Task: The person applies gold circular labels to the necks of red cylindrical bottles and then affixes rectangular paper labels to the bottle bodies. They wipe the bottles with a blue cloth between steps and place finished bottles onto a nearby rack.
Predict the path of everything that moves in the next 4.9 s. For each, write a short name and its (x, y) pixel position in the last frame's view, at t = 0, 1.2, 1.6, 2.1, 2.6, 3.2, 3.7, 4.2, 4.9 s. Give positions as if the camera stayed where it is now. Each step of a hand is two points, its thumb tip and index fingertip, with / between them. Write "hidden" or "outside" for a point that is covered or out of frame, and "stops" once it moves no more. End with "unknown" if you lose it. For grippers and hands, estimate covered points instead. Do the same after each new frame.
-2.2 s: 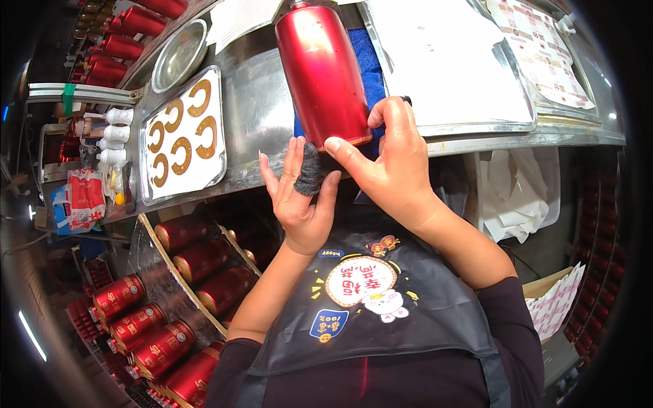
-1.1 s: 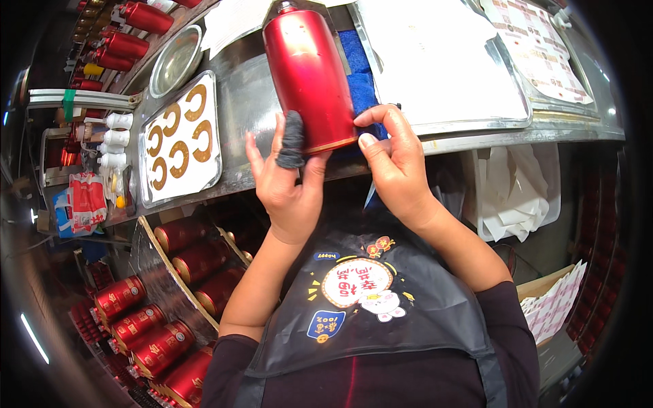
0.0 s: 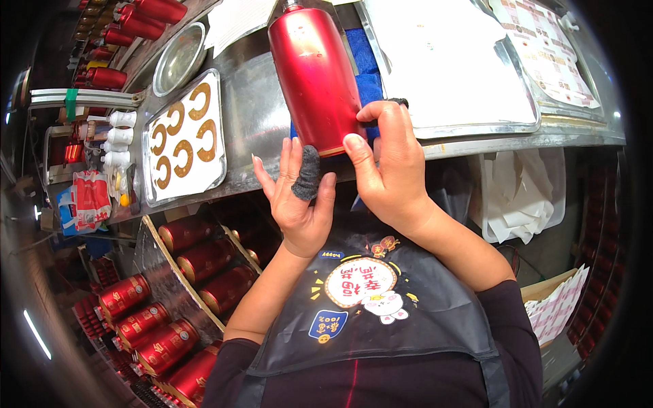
blue squeegee card: (358, 200) (352, 198) (383, 187) hidden hidden hidden (441, 68) (507, 69) (512, 42)
gold-lettered body label: hidden hidden hidden hidden hidden hidden hidden (525, 42) (470, 20)
left hand: (329, 177)/(318, 154) (329, 172)/(319, 151) (345, 165)/(351, 142) (328, 151)/(325, 107) (340, 153)/(292, 101) (340, 145)/(298, 90) (351, 156)/(299, 96) (351, 157)/(299, 102) (363, 156)/(294, 90)
right hand: (351, 137)/(364, 116) (332, 141)/(358, 115) (376, 132)/(366, 115) (360, 173)/(349, 161) (375, 175)/(366, 164) (332, 190)/(313, 180) (432, 35)/(422, 31) (504, 39)/(505, 33) outside

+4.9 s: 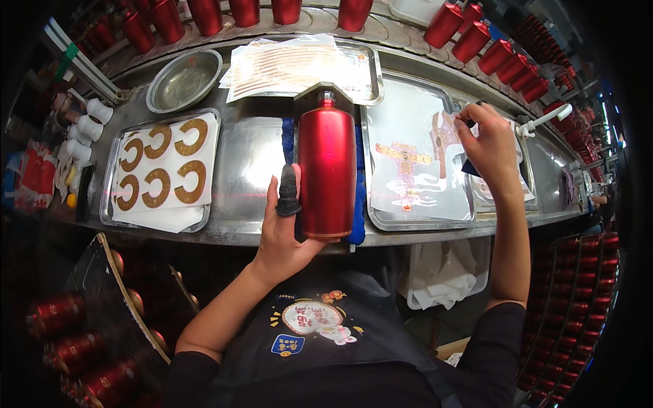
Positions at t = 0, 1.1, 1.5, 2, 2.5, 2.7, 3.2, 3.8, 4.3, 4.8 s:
blue squeegee card: (470, 166) (381, 191) hidden hidden hidden hidden (388, 223) hidden hidden hidden
gold-lettered body label: (445, 143) (332, 177) stops
left hand: (336, 236)/(300, 170) (301, 200)/(289, 186) (327, 216)/(323, 153) (320, 215)/(315, 154) (316, 218)/(299, 151) (295, 203)/(272, 142) (300, 201)/(265, 146) (307, 204)/(272, 144) (328, 215)/(319, 151) (323, 249)/(297, 154)
right hand: (461, 122)/(465, 122) (362, 144)/(361, 115) (336, 198)/(340, 138) (336, 180)/(337, 129) (351, 207)/(367, 139) (347, 217)/(362, 136) (353, 205)/(372, 127) (334, 218)/(347, 146) (330, 182)/(333, 121) (341, 208)/(350, 140)

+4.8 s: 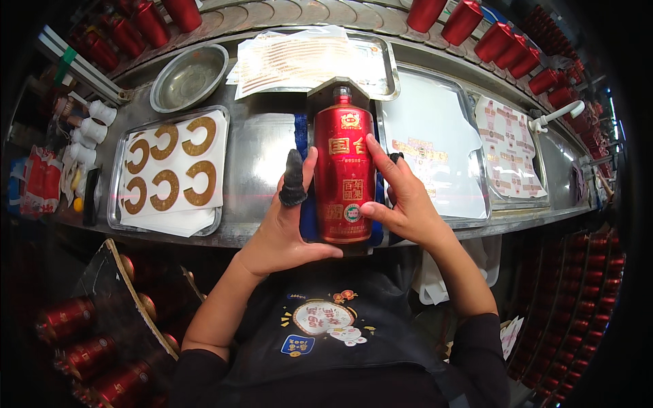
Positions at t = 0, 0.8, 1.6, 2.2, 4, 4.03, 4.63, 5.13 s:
blue squeegee card: hidden hidden hidden hidden (405, 240) (405, 240) (405, 239) (427, 184)
left hand: (340, 251)/(312, 154) (341, 222)/(321, 146) (345, 222)/(332, 148) unknown
right hand: (358, 210)/(367, 138) (356, 206)/(364, 135) (353, 207)/(357, 136) (350, 205)/(355, 134) (359, 218)/(365, 143) (359, 218)/(365, 143) (361, 216)/(367, 142) (424, 137)/(414, 121)

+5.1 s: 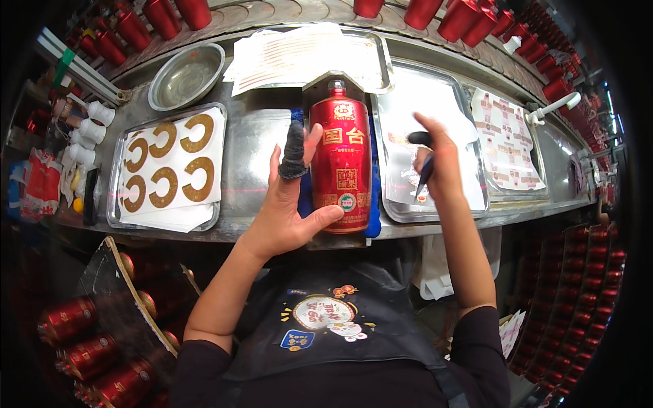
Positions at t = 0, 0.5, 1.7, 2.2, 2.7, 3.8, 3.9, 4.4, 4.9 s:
blue squeegee card: (424, 175) (362, 158) (368, 116) (325, 223) (348, 250) (374, 211) (370, 210) (377, 207) (334, 233)
gold-lettered body label: (345, 163) (351, 166) (352, 165) (346, 159) (346, 162) (311, 164) (312, 163) (317, 163) (365, 162)
left hand: (340, 216)/(314, 133) (346, 224)/(303, 142) (326, 192)/(299, 140) (303, 189)/(293, 150) (328, 215)/(302, 154) (342, 234)/(302, 147) (345, 235)/(303, 149) (338, 221)/(304, 146) (353, 225)/(326, 154)
right hand: (420, 129)/(410, 113) (364, 152)/(357, 130) (366, 114)/(368, 97) (331, 260)/(316, 254) (363, 255)/(350, 253) (380, 202)/(388, 196) (370, 194)/(377, 190) (375, 189)/(382, 186) (331, 237)/(332, 225)

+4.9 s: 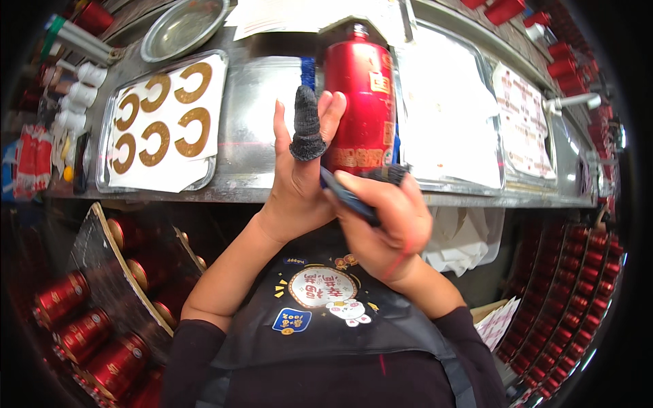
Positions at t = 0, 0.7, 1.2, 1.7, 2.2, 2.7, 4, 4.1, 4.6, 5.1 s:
red bottle: (359, 107) (371, 106) (367, 111) (365, 112) (356, 118) (350, 119) (343, 113) (345, 114) (352, 114) (360, 114)
blue squeegee card: (347, 196) (374, 178) (369, 149) (365, 142) (374, 106) (396, 62) (382, 158) (395, 155) (393, 159) (409, 36)
gold-lettered body label: (386, 117) (397, 100) (393, 95) (393, 106) (372, 131) (363, 119) (314, 105) (316, 109) (325, 113) (355, 113)
left hand: (367, 188)/(343, 103) (355, 183)/(337, 152) (368, 180)/(329, 116) (363, 182)/(320, 126) (368, 196)/(334, 117) (361, 201)/(312, 116) (342, 186)/(332, 128) (344, 184)/(347, 145) (353, 186)/(336, 130) (374, 201)/(330, 116)
right hand: (343, 200)/(346, 186) (367, 186)/(369, 169) (369, 151)/(359, 137) (383, 148)/(364, 149) (375, 116)/(383, 106) (393, 77)/(398, 63) (390, 164)/(398, 155) (393, 152)/(401, 149) (388, 153)/(402, 148) (375, 41)/(391, 34)

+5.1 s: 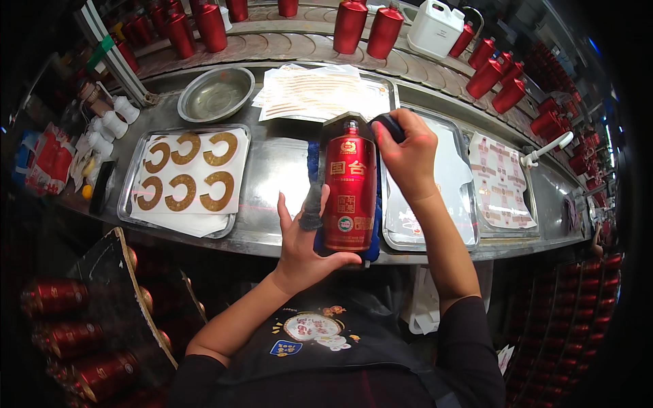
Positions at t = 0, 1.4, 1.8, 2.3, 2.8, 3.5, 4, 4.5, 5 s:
red bottle: (350, 190) (286, 246) (95, 325) (133, 367) (134, 366) (133, 366) hidden hidden hidden
blue squeegee card: (388, 129) hidden hidden (422, 232) (416, 250) (418, 247) (420, 264) (432, 283) (402, 255)
gold-lettered body label: (347, 189) (288, 257) (101, 322) (139, 363) (147, 367) hidden hidden hidden hidden
red bottle: hidden (55, 177) (55, 177) (55, 177) (55, 177) (55, 177) (55, 177) (293, 5) (243, 71)
left hand: (359, 256)/(328, 190) (214, 180)/(208, 175) (57, 327)/(62, 345) (96, 375)/(97, 389) (95, 375)/(90, 383) (98, 379)/(80, 379) (211, 121)/(179, 120) outside (193, 49)/(214, 53)
right hand: (363, 134)/(375, 128) (340, 264)/(328, 217) (355, 236)/(334, 181) (394, 206)/(384, 154) (387, 229)/(374, 175) (391, 228)/(376, 173) (394, 239)/(394, 187) (432, 249)/(451, 224) (383, 218)/(394, 176)

